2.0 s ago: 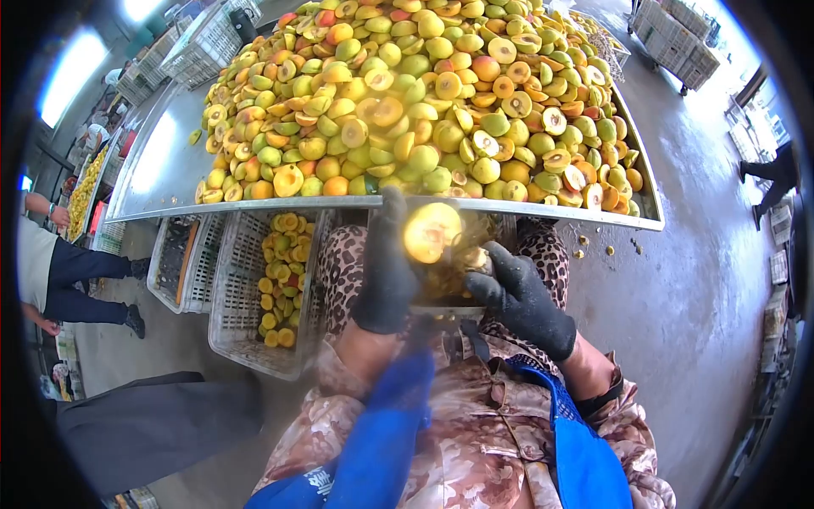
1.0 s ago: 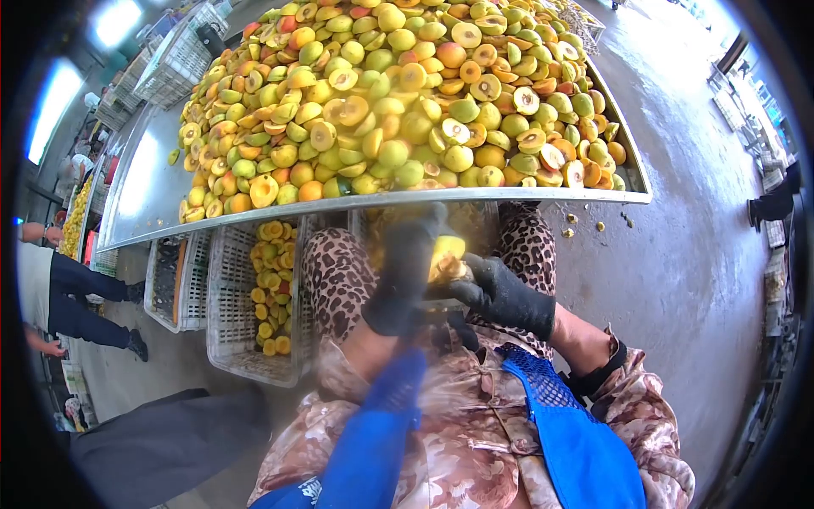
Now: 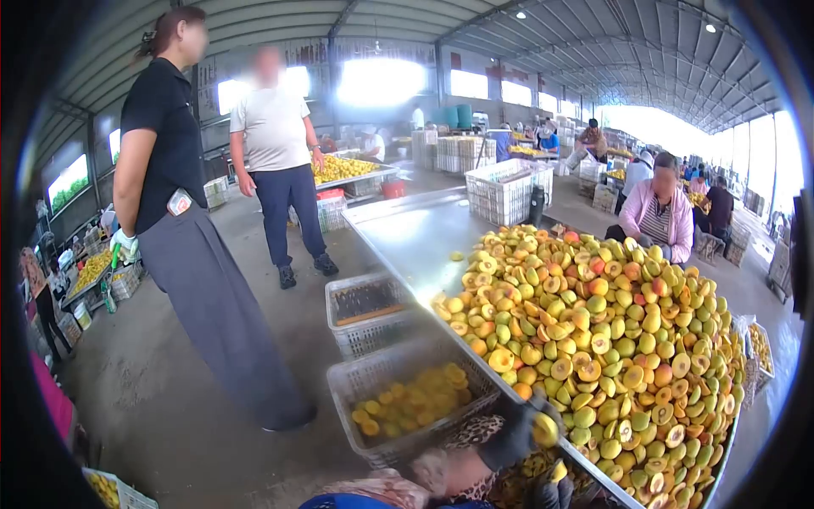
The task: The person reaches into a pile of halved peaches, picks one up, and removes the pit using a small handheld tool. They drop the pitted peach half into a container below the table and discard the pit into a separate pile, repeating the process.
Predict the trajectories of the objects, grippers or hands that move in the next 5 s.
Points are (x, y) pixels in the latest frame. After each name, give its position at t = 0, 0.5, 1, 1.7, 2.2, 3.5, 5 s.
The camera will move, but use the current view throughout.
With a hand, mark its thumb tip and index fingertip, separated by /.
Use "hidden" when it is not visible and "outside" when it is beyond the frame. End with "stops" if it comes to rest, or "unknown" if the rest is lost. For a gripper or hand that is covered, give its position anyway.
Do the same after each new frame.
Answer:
small metal pitting tool: (557, 472) (603, 470) (626, 458) (629, 459) (629, 459) (597, 454) (589, 466)
left hand: (543, 391)/(560, 421) (574, 339)/(572, 311) (666, 294)/(665, 273) (637, 423)/(653, 396) (689, 381)/(702, 348) (594, 418)/(609, 415) (607, 424)/(617, 434)
right hand: (545, 483)/(542, 464) (598, 479)/(614, 468) (623, 467)/(638, 458) (629, 467)/(637, 465) (629, 469)/(640, 465) (586, 458)/(585, 455) (575, 466)/(588, 456)

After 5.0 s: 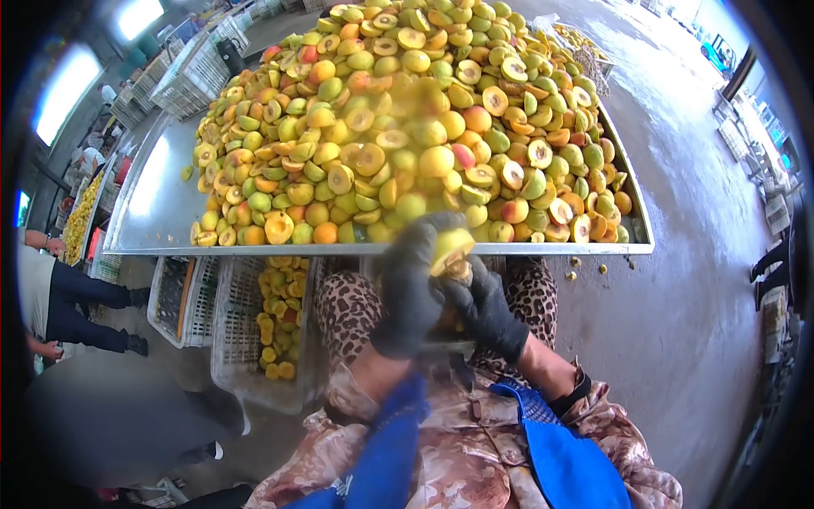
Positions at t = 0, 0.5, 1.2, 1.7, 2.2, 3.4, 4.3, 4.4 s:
small metal pitting tool: (459, 271) (451, 266) (462, 261) (459, 270) (522, 256) (565, 250) (484, 255) (488, 255)
yellow peach half: (450, 251) (443, 248) (448, 244) (455, 253) (457, 235) hidden hidden hidden
yellow peach half: hidden hidden hidden hidden hidden (480, 102) (472, 234) (482, 235)
left hand: (424, 230)/(456, 224) (422, 228)/(445, 221) (417, 234)/(438, 211) (420, 228)/(456, 223) (433, 214)/(452, 206) (478, 100)/(475, 89) (449, 214)/(475, 205) (454, 218)/(482, 208)
right hand: (442, 286)/(447, 259) (435, 285)/(445, 259) (462, 275)/(456, 269) (446, 280)/(454, 254) (512, 264)/(515, 253) (555, 260)/(558, 244) (474, 265)/(468, 264) (476, 264)/(472, 262)

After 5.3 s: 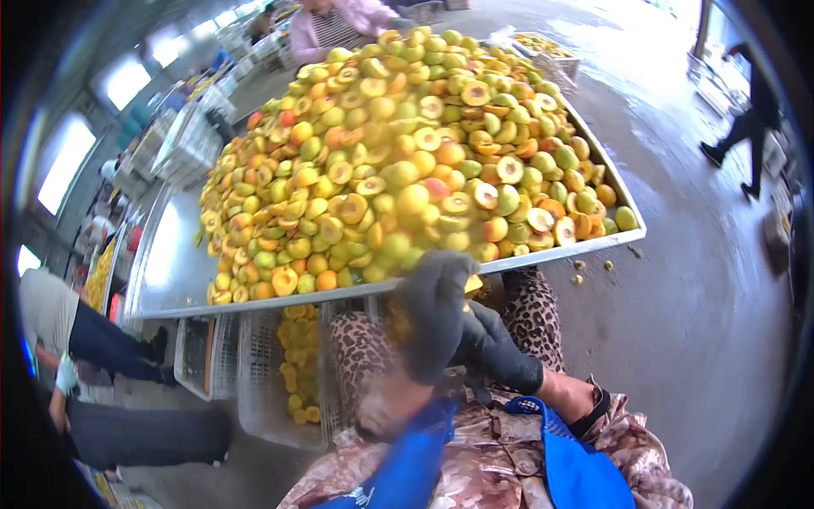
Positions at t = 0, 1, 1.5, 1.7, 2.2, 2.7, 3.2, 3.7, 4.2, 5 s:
small metal pitting tool: hidden (444, 336) (470, 303) (446, 278) (453, 299) (443, 319) (425, 331) (484, 308) (462, 302) (418, 289)
yellow peach half: (471, 282) (279, 345) hidden hidden hidden hidden hidden hidden hidden hidden
yellow peach half: hidden hidden (400, 200) (424, 256) (448, 276) (421, 285) hidden hidden hidden hidden
yellow peach half: hidden hidden hidden hidden hidden hidden hidden hidden (436, 256) (394, 275)
left hand: (452, 260)/(461, 265) (295, 261)/(297, 251) (393, 198)/(394, 178) (403, 252)/(410, 227) (416, 247)/(444, 253) (368, 256)/(414, 258) (300, 224)/(284, 213) (434, 150)/(427, 141) (430, 258)/(427, 230) (366, 267)/(394, 250)
right hand: (452, 314)/(440, 322) (440, 345)/(455, 343) (461, 316)/(469, 314) (435, 296)/(438, 290) (447, 312)/(437, 305) (446, 335)/(436, 339) (424, 344)/(439, 333) (478, 317)/(486, 313) (458, 243)/(440, 244) (407, 300)/(411, 297)

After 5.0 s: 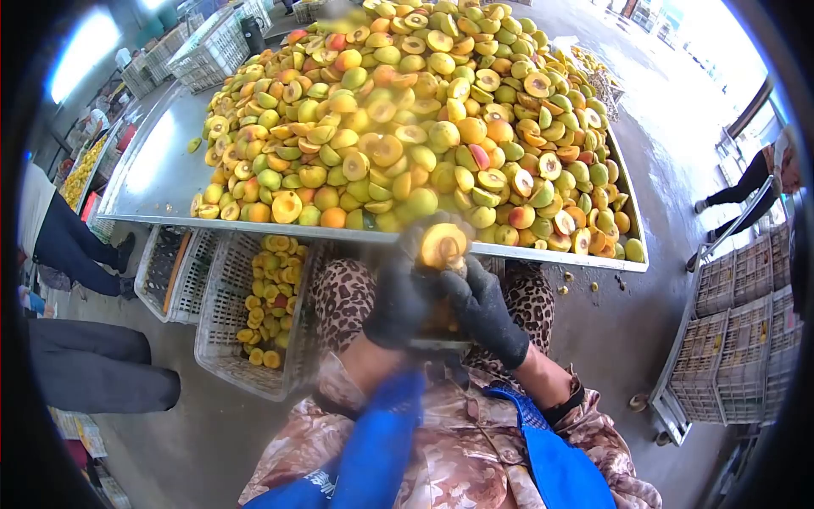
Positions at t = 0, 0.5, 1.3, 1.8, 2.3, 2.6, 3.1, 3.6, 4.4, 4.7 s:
small metal pitting tool: (455, 265) (458, 283) (415, 317) (463, 305) (516, 230) (494, 224) (468, 280) (469, 295) (463, 305) (480, 255)
yellow peach half: (443, 246) (452, 267) (380, 275) hidden hidden hidden hidden hidden hidden hidden
yellow peach half: hidden hidden hidden (484, 133) (488, 251) (442, 250) (462, 262) (476, 282) hidden hidden
left hand: (417, 229)/(447, 218) (425, 230)/(457, 244) (348, 245)/(380, 261) (485, 143)/(486, 116) (493, 272)/(494, 225) (423, 237)/(445, 233) (434, 241)/(466, 239) (463, 238)/(483, 267) (454, 148)/(464, 120) (406, 155)/(428, 152)
right hand: (444, 274)/(443, 270) (448, 297)/(448, 280) (427, 337)/(427, 320) (461, 318)/(471, 305) (511, 250)/(496, 251) (480, 236)/(480, 235) (456, 291)/(457, 281) (470, 308)/(451, 310) (463, 316)/(474, 309) (472, 268)/(470, 263)

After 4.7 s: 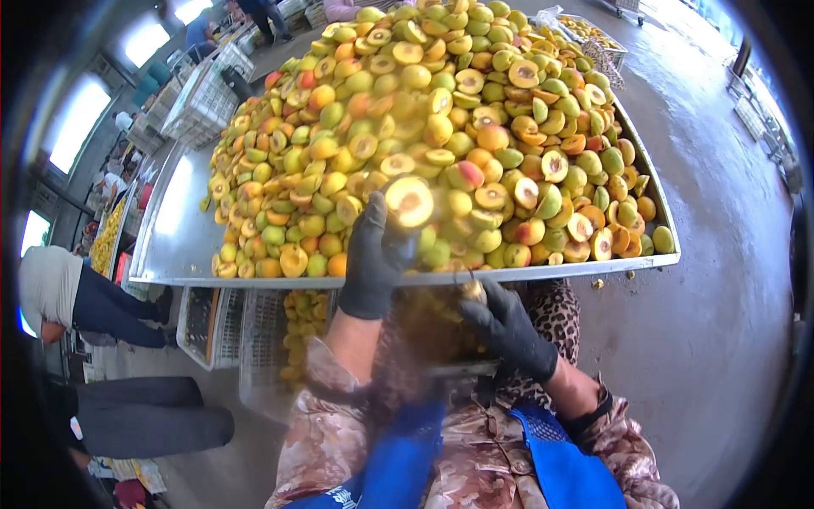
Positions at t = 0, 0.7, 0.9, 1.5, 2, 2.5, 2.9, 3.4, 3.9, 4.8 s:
small metal pitting tool: (472, 289) (430, 313) (423, 340) (444, 319) (458, 335) (440, 342) (441, 358) (455, 347) (481, 344) (451, 313)
yellow peach half: (408, 202) (429, 297) (422, 292) (422, 309) (441, 315) (423, 325) (428, 361) hidden hidden hidden
left hand: (374, 197)/(402, 184) (383, 258)/(435, 265) (372, 256)/(429, 262) (383, 267)/(431, 280) (414, 273)/(444, 282) (381, 298)/(426, 296) (404, 300)/(451, 341) (261, 274)/(270, 265) (444, 137)/(456, 122) (392, 258)/(438, 268)
right hand: (462, 306)/(464, 297) (426, 321)/(424, 287) (430, 336)/(423, 314) (433, 339)/(447, 309) (447, 351)/(444, 334) (425, 359)/(419, 339) (433, 375)/(426, 348) (467, 371)/(469, 354) (478, 355)/(481, 340) (441, 332)/(446, 323)

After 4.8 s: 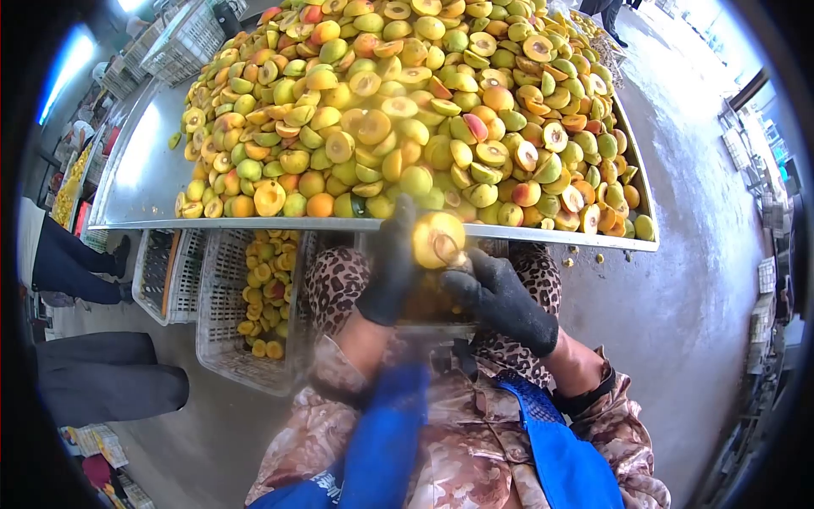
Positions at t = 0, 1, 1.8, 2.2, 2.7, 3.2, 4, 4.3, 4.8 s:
small metal pitting tool: (457, 260) (461, 284) hidden hidden (518, 254) (462, 225) (475, 285) (463, 289) (446, 293)
yellow peach half: (438, 239) (447, 266) (486, 345) (280, 264) hidden hidden hidden hidden hidden
yellow peach half: hidden hidden hidden hidden (468, 74) (442, 195) (486, 277) (501, 333) (510, 348)
left hand: (400, 193)/(444, 212) (416, 214)/(448, 234) (471, 292)/(495, 313) (260, 212)/(252, 205) (464, 83)/(471, 68) (400, 183)/(430, 170) (453, 237)/(490, 249) (497, 292)/(510, 306) (502, 328)/(501, 329)
right hand: (448, 278)/(447, 271) (455, 298)/(446, 291) (450, 359)/(426, 279) (439, 310)/(441, 303) (505, 269)/(506, 254) (449, 249)/(446, 224) (461, 306)/(455, 258) (470, 346)/(444, 319) (443, 354)/(422, 329)

